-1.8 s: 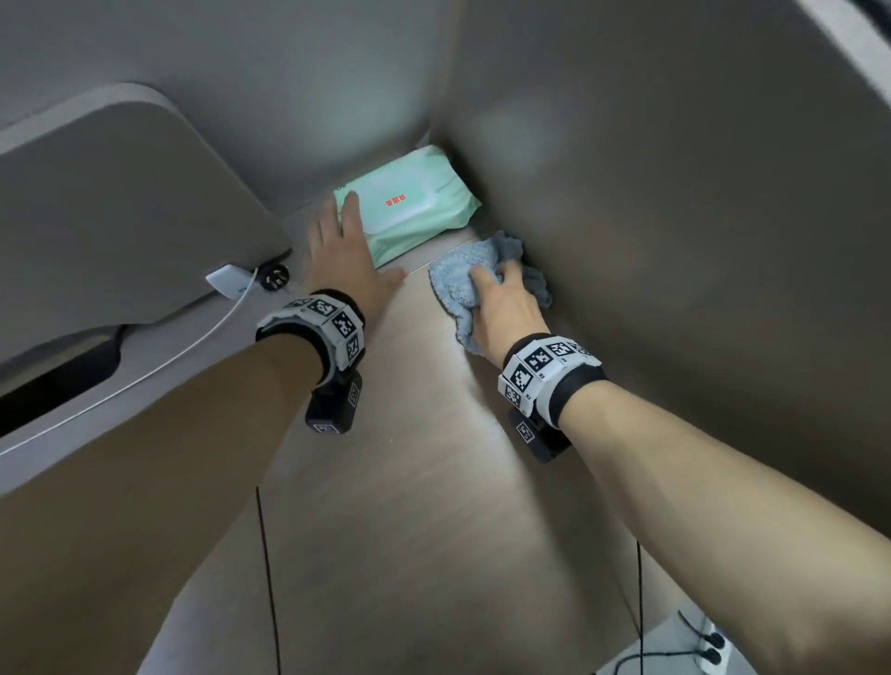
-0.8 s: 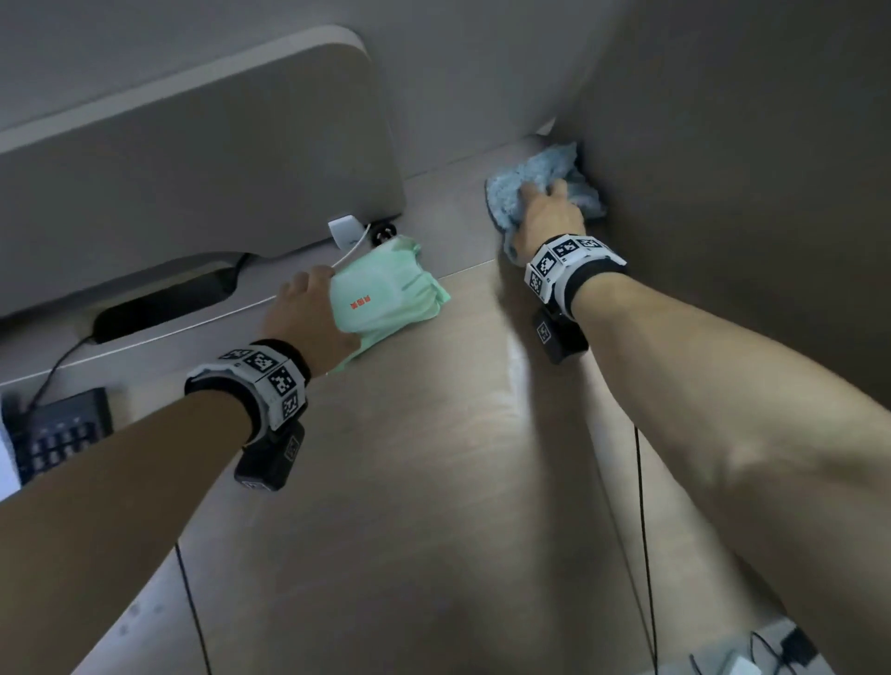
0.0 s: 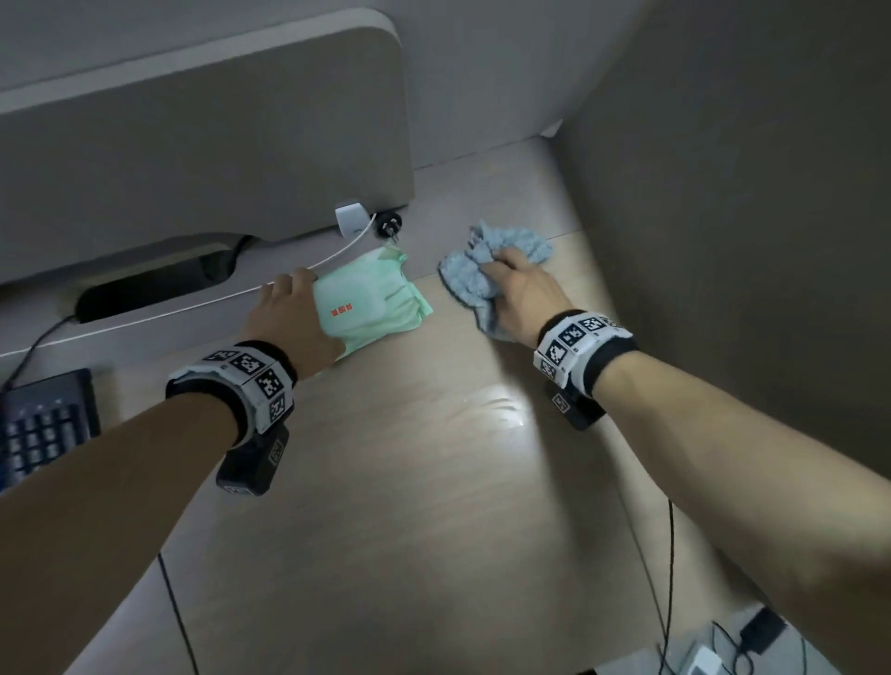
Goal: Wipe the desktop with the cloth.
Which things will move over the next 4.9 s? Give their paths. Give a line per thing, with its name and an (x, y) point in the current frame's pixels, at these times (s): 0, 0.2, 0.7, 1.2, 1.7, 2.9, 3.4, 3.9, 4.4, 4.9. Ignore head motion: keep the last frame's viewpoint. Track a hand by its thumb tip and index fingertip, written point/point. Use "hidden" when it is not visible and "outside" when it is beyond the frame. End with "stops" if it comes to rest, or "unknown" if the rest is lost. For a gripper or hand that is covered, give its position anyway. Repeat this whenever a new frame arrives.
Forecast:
blue-grey cloth: (490, 269) (543, 262) (529, 317) (561, 309) (556, 309) (418, 300) (331, 378) (252, 463) (312, 311) (290, 386)
green pack of wet wipes: (365, 299) (351, 313) (328, 324) (473, 238) (541, 184) (531, 189) stops
left hand: (339, 344)/(311, 287) (328, 356)/(299, 303) (313, 365)/(273, 323) (447, 282)/(418, 232) (504, 214)/(494, 146) (220, 437)/(234, 396) (169, 473)/(185, 427) (133, 498)/(157, 445) (135, 513)/(165, 455) (126, 511)/(161, 452)
right hand: (490, 312)/(485, 272) (524, 291)/(536, 268) (515, 349)/(515, 309) (563, 339)/(560, 313) (557, 347)/(557, 317) (400, 359)/(410, 305) (320, 443)/(323, 381) (266, 523)/(247, 464) (293, 353)/(305, 308) (283, 419)/(275, 375)

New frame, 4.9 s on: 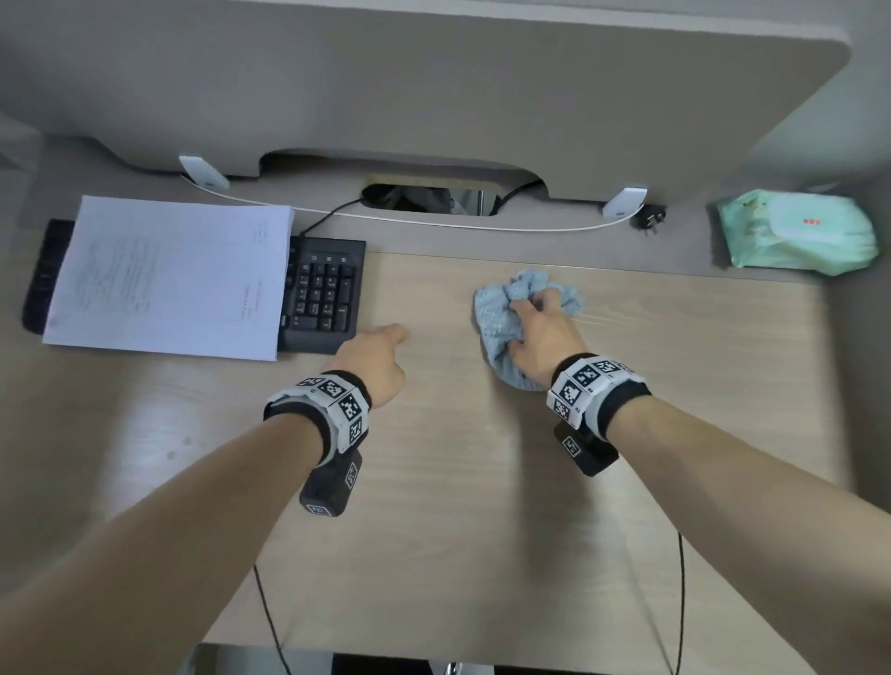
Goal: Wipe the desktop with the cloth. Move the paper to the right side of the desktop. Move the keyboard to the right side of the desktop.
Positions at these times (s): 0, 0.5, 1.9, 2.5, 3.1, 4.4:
blue-grey cloth: (518, 320) (403, 396) stops
white printed paper: (171, 277) (171, 277) (448, 316) (783, 464) (794, 445) hidden
black keyboard: (320, 294) (320, 294) (320, 294) (320, 294) (320, 294) (215, 287)
left hand: (380, 364)/(407, 331) (179, 324)/(195, 322) (383, 338)/(380, 339) (731, 473)/(735, 468) (730, 435)/(735, 433) (80, 285)/(55, 297)
right hand: (516, 343)/(515, 305) (311, 343)/(348, 335) (532, 353)/(527, 351) outside/(874, 490) (879, 471)/outside (328, 274)/(356, 277)

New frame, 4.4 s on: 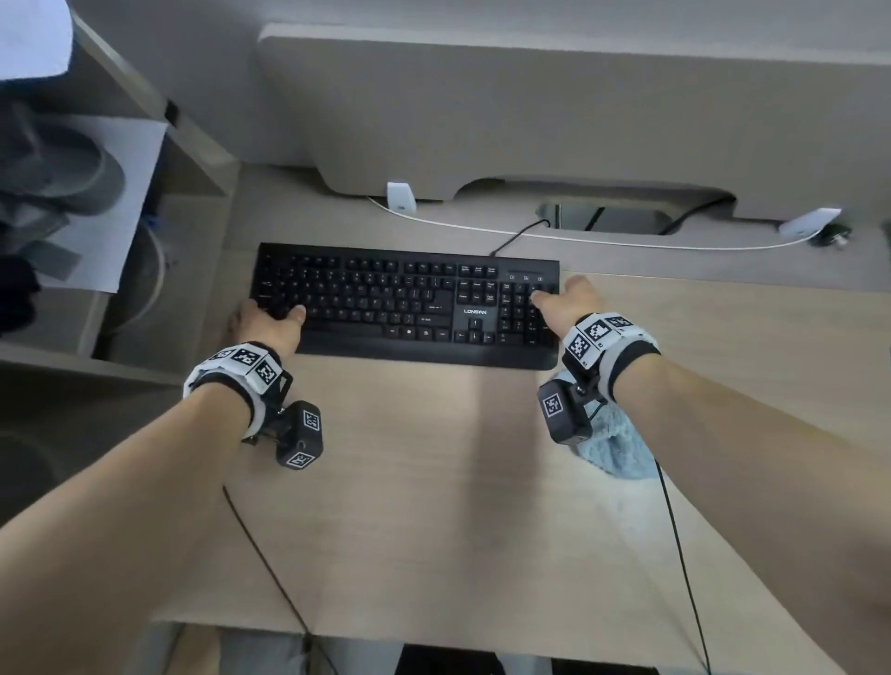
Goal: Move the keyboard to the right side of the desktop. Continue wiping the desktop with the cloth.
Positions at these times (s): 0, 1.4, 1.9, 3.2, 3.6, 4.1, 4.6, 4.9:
blue-grey cloth: (613, 438) (613, 438) (613, 438) (605, 399) (662, 310) (661, 258) (581, 285) (634, 322)
black keyboard: (406, 305) (780, 347) (754, 346) (833, 347) stops
left hand: (303, 305)/(266, 315) (765, 304)/(699, 322) (769, 306)/(701, 332) (517, 369)/(494, 347) (516, 363)/(494, 344) (519, 359)/(501, 340) (509, 359)/(502, 335) (494, 356)/(492, 340)
right hand: (537, 294)/(555, 296) outside outside (612, 439)/(598, 399) (642, 353)/(651, 319) (648, 311)/(645, 271) (586, 343)/(561, 300) (644, 374)/(619, 333)

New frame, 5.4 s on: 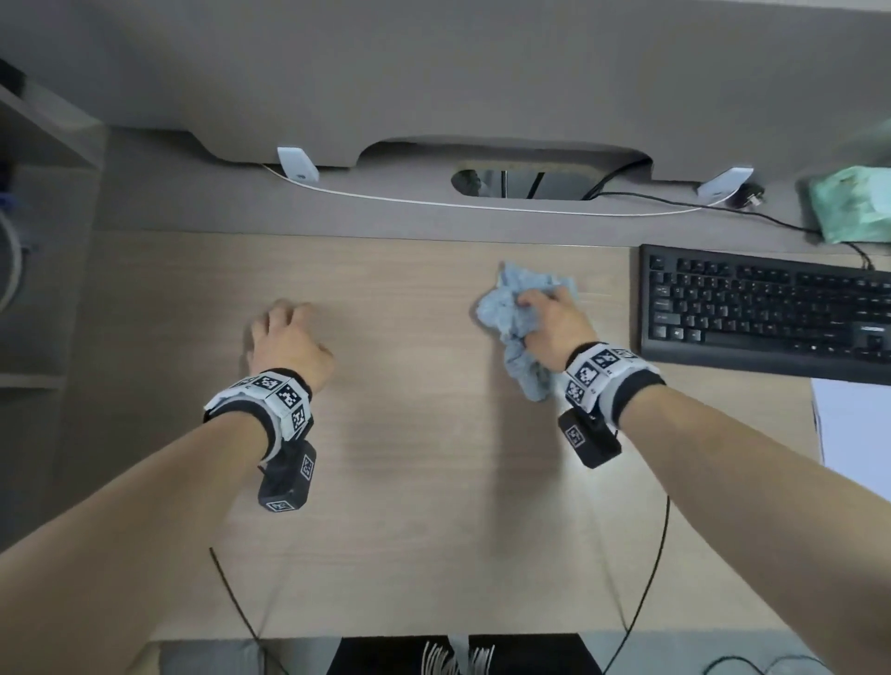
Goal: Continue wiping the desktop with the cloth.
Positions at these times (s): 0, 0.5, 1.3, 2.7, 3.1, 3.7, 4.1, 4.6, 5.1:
blue-grey cloth: (521, 317) (392, 366) (240, 351) (362, 218) (271, 219) (77, 184) (47, 217) (219, 231) (250, 293)
left hand: (315, 351)/(308, 310) (298, 361)/(310, 308) (125, 397)/(118, 348) (166, 327)/(147, 288) (151, 326)/(142, 289) (125, 338)/(120, 311) (118, 345)/(117, 330) (117, 350)/(108, 329) (128, 393)/(112, 353)
right hand: (535, 334)/(516, 300) (418, 383)/(390, 351) (334, 389)/(306, 344) (397, 257)/(409, 212) (344, 273)/(319, 223) (182, 237)/(150, 193) (167, 268)/(137, 233) (294, 288)/(284, 236) (314, 341)/(297, 290)

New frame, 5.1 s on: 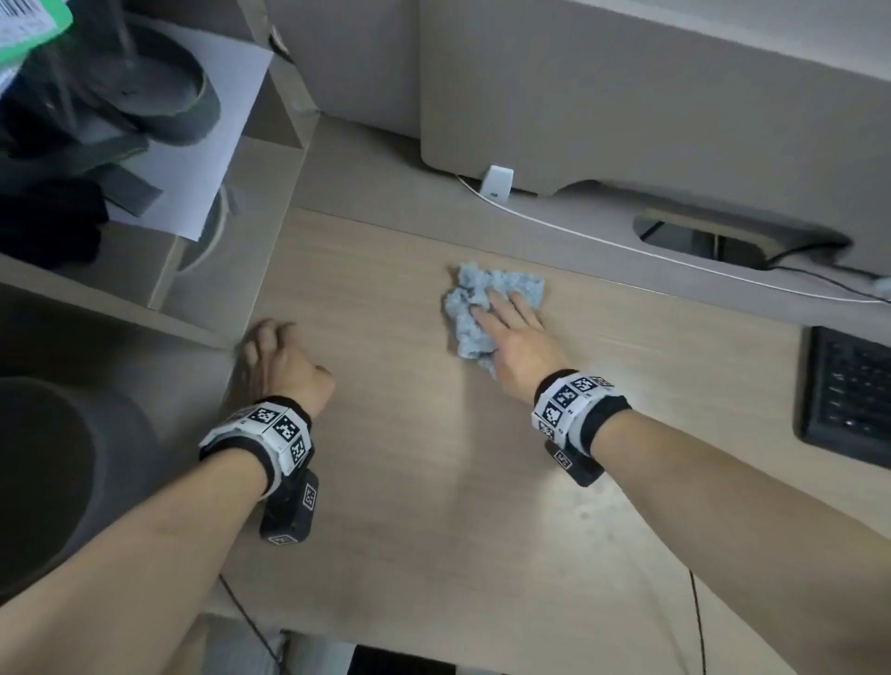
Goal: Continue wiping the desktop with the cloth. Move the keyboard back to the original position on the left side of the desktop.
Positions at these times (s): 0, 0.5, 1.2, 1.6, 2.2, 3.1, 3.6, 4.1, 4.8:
blue-grey cloth: (487, 306) (449, 350) (276, 367) (313, 321) (220, 535) (301, 557) stops
black keyboard: (849, 394) (849, 394) (849, 394) (849, 394) (849, 394) (849, 394) (764, 377) (746, 377) (560, 312)
left hand: (306, 372)/(291, 329) (292, 422)/(272, 379) (217, 510)/(217, 467) (216, 518)/(222, 471) (163, 601)/(172, 550) (657, 432)/(651, 416) (874, 391)/(814, 365) (872, 369)/(802, 361) (582, 278)/(521, 284)
right hand: (482, 356)/(475, 303) (461, 401)/(432, 345) (305, 406)/(261, 366) (329, 368)/(306, 320) (245, 535)/(217, 473) (830, 409)/(824, 390) outside outside (842, 339)/(864, 363)

